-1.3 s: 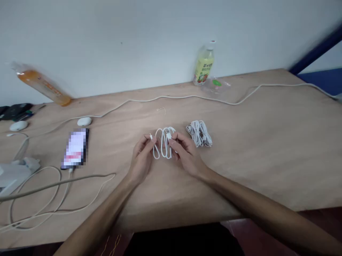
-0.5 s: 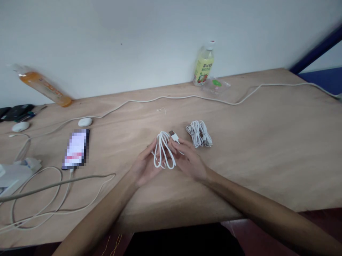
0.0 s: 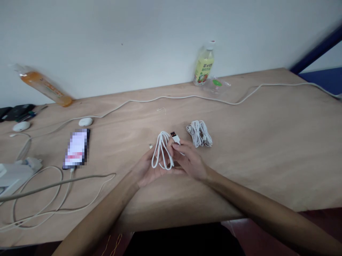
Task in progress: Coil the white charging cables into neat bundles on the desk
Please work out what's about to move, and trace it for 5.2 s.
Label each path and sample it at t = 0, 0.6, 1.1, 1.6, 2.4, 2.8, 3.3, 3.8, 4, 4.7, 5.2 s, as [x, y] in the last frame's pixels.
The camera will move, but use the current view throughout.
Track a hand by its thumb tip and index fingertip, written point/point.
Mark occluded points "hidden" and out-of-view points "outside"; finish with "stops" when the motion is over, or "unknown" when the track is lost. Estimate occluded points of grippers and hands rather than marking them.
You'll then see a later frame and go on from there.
white USB charging cable: [163, 150] [162, 151] [163, 149] [163, 144] [160, 141] [159, 140] [158, 140] [159, 141] [158, 141] stops
left hand: [164, 140]/[170, 149] [163, 145]/[162, 154] [165, 142]/[167, 143] [165, 139]/[165, 127] [158, 134]/[160, 126] [154, 132]/[155, 124] [155, 132]/[157, 125] [156, 133]/[157, 125] [154, 133]/[155, 124] [147, 133]/[152, 125] [143, 132]/[153, 122]
right hand: [169, 144]/[173, 156] [168, 145]/[168, 157] [168, 146]/[168, 154] [176, 136]/[169, 138] [175, 130]/[170, 132] [174, 128]/[168, 131] [169, 134]/[169, 136] [166, 138]/[166, 135] [166, 137]/[166, 137] [166, 135]/[173, 142] [165, 137]/[168, 134]

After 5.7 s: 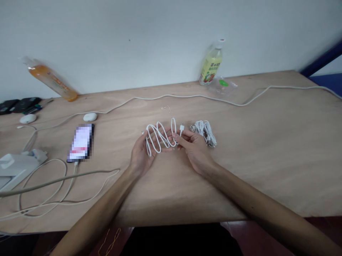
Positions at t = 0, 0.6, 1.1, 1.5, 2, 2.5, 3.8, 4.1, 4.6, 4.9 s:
left hand: [150, 129]/[158, 120] [155, 131]/[161, 121] [163, 132]/[161, 120] [160, 127]/[159, 118] [153, 126]/[152, 117] [154, 126]/[155, 117] [152, 125]/[157, 120] [153, 126]/[157, 120] [154, 125]/[159, 119] [164, 134]/[159, 119]
right hand: [169, 134]/[168, 134] [171, 132]/[172, 134] [171, 132]/[169, 134] [172, 132]/[169, 134] [171, 133]/[171, 134] [170, 134]/[175, 138] [169, 133]/[169, 142] [169, 134]/[171, 142] [170, 132]/[170, 140] [171, 132]/[174, 143]

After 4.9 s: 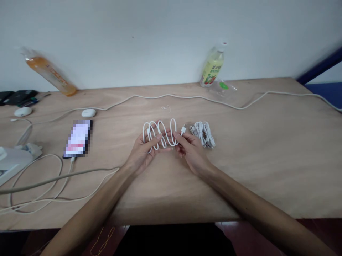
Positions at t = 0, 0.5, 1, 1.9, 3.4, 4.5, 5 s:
left hand: [164, 134]/[159, 118] [169, 139]/[167, 122] [167, 137]/[171, 125] [154, 129]/[160, 117] [155, 130]/[162, 118] [154, 130]/[163, 117] [157, 132]/[160, 117]
right hand: [171, 132]/[173, 143] [169, 133]/[173, 146] [166, 136]/[168, 147] [173, 129]/[164, 136] [173, 129]/[164, 135] [176, 127]/[165, 134] [176, 127]/[164, 132]

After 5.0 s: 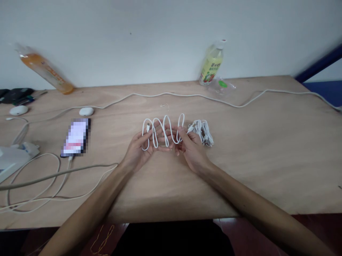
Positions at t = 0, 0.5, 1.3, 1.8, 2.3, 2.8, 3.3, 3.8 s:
left hand: [155, 130]/[158, 115] [154, 130]/[157, 116] [153, 129]/[154, 115] [152, 128]/[155, 114] [153, 128]/[154, 114] [153, 128]/[152, 114] [152, 128]/[152, 113] [152, 128]/[155, 115]

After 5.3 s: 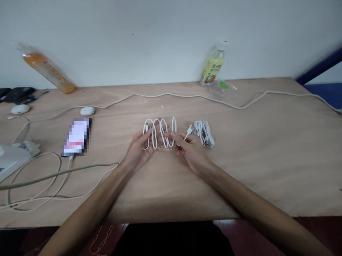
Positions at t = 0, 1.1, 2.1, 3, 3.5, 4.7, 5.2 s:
left hand: [154, 129]/[158, 116] [170, 142]/[161, 118] [168, 136]/[159, 115] [166, 135]/[157, 115] [165, 134]/[157, 116] [166, 134]/[159, 116] [158, 129]/[158, 116]
right hand: [169, 132]/[162, 138] [169, 133]/[164, 140] [170, 131]/[164, 131] [176, 127]/[171, 133] [174, 131]/[176, 127] [170, 131]/[170, 131] [171, 131]/[170, 132]

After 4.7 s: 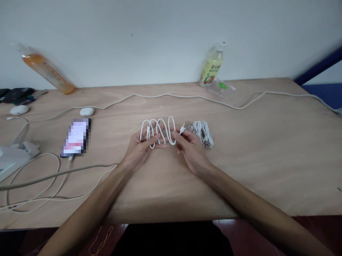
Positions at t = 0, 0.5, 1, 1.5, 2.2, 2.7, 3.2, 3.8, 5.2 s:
white USB charging cable: [159, 132] [159, 132] [159, 132] [159, 132] [160, 132] [159, 133] [159, 133] [159, 133] [160, 148]
left hand: [165, 134]/[159, 117] [157, 129]/[158, 116] [152, 128]/[157, 117] [154, 128]/[157, 117] [153, 128]/[159, 118] [152, 127]/[158, 117] [151, 127]/[158, 117] [150, 127]/[157, 117] [166, 137]/[162, 153]
right hand: [170, 131]/[169, 131] [170, 131]/[169, 132] [170, 131]/[169, 131] [170, 131]/[170, 132] [170, 132]/[169, 132] [170, 131]/[170, 133] [171, 131]/[169, 132] [171, 131]/[168, 131] [162, 150]/[157, 141]

